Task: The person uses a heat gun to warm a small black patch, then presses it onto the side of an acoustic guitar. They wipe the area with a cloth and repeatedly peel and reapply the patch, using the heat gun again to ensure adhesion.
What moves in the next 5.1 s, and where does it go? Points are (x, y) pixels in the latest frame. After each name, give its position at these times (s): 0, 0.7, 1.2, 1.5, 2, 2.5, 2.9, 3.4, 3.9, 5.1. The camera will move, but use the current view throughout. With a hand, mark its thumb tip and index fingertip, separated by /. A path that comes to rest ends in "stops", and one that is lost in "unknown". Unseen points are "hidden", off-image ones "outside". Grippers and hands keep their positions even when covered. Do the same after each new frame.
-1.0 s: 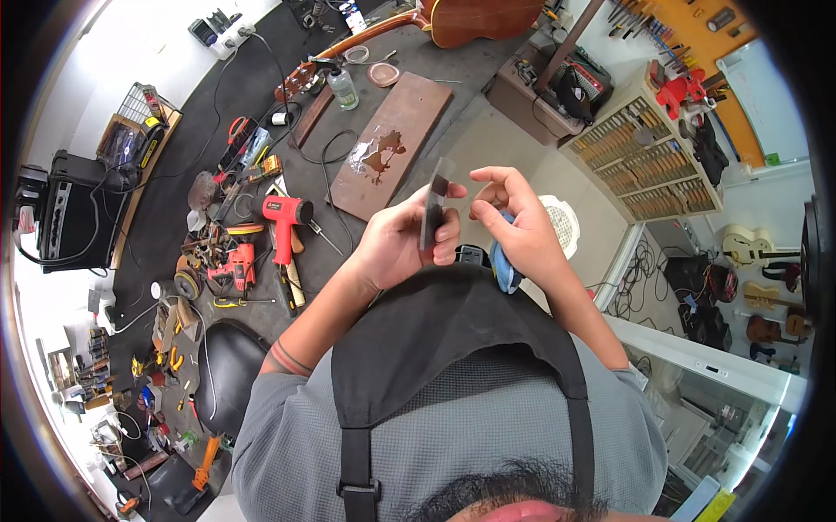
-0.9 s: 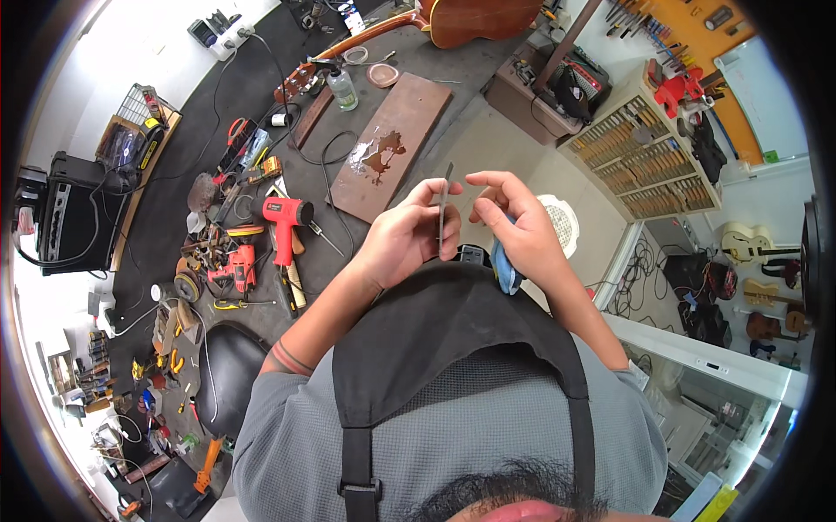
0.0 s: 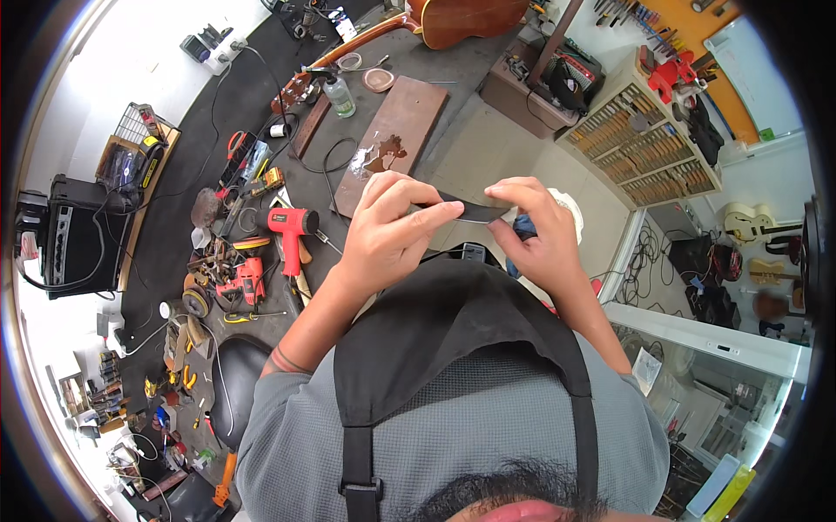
small black patch: (470, 213) (427, 206) (386, 169) (380, 166) (374, 156) stops
red heat gun: (290, 226) (290, 226) (291, 226) (269, 230) (301, 227) (355, 168) (360, 160) (357, 168) (357, 169) (353, 176)
blue cloth: (520, 238) (480, 249) (427, 180) (434, 140) (423, 128) (476, 150) stops
left hand: (442, 218)/(451, 205) (416, 208)/(402, 198) (296, 244)/(278, 232) (283, 248)/(271, 238) (318, 246)/(302, 243) (369, 191)/(348, 177) (374, 182)/(355, 170) (368, 190)/(350, 177) (369, 190)/(351, 176) (364, 193)/(349, 184)
right hand: (488, 214)/(489, 197) (448, 202)/(450, 199) (395, 165)/(398, 170) (397, 159)/(386, 145) (398, 156)/(388, 156) (447, 134)/(447, 127) stops

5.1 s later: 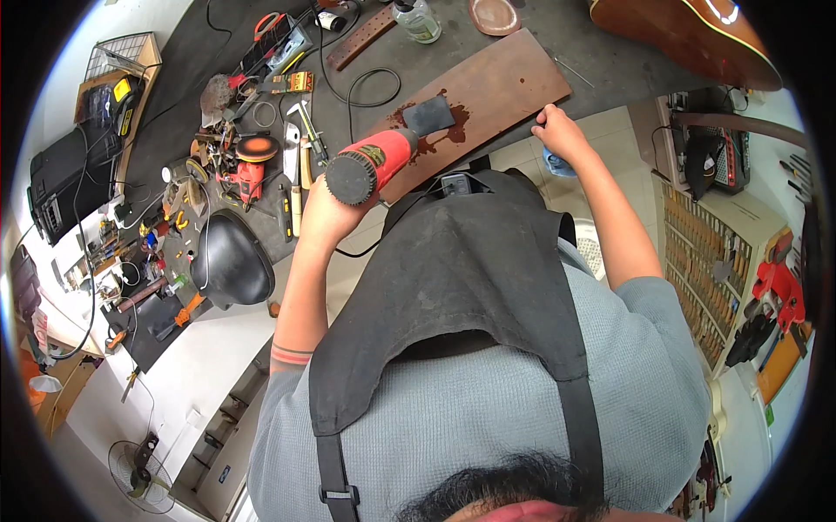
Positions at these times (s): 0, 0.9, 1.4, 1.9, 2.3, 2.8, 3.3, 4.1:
small black patch: (428, 116) (428, 116) (428, 116) (432, 120) (424, 129) (331, 284) (275, 371) (247, 419)
red heat gun: (372, 163) (383, 160) (364, 194) (322, 140) (331, 131) (327, 139) (327, 139) hidden
blue cloth: (558, 163) (553, 163) (501, 134) (489, 139) (493, 156) (394, 236) hidden hidden
left hand: (374, 192)/(365, 166) (386, 188)/(375, 158) (373, 222)/(364, 210) (323, 165)/(295, 133) (327, 154)/(306, 124) (334, 292)/(339, 278) (284, 376)/(273, 357) (253, 416)/(252, 421)
right hand: (535, 129)/(543, 119) (517, 130)/(525, 124) (463, 107)/(462, 88) (453, 118)/(455, 99) (470, 129)/(469, 122) (373, 229)/(359, 223) (260, 302)/(250, 297) (248, 412)/(246, 415)

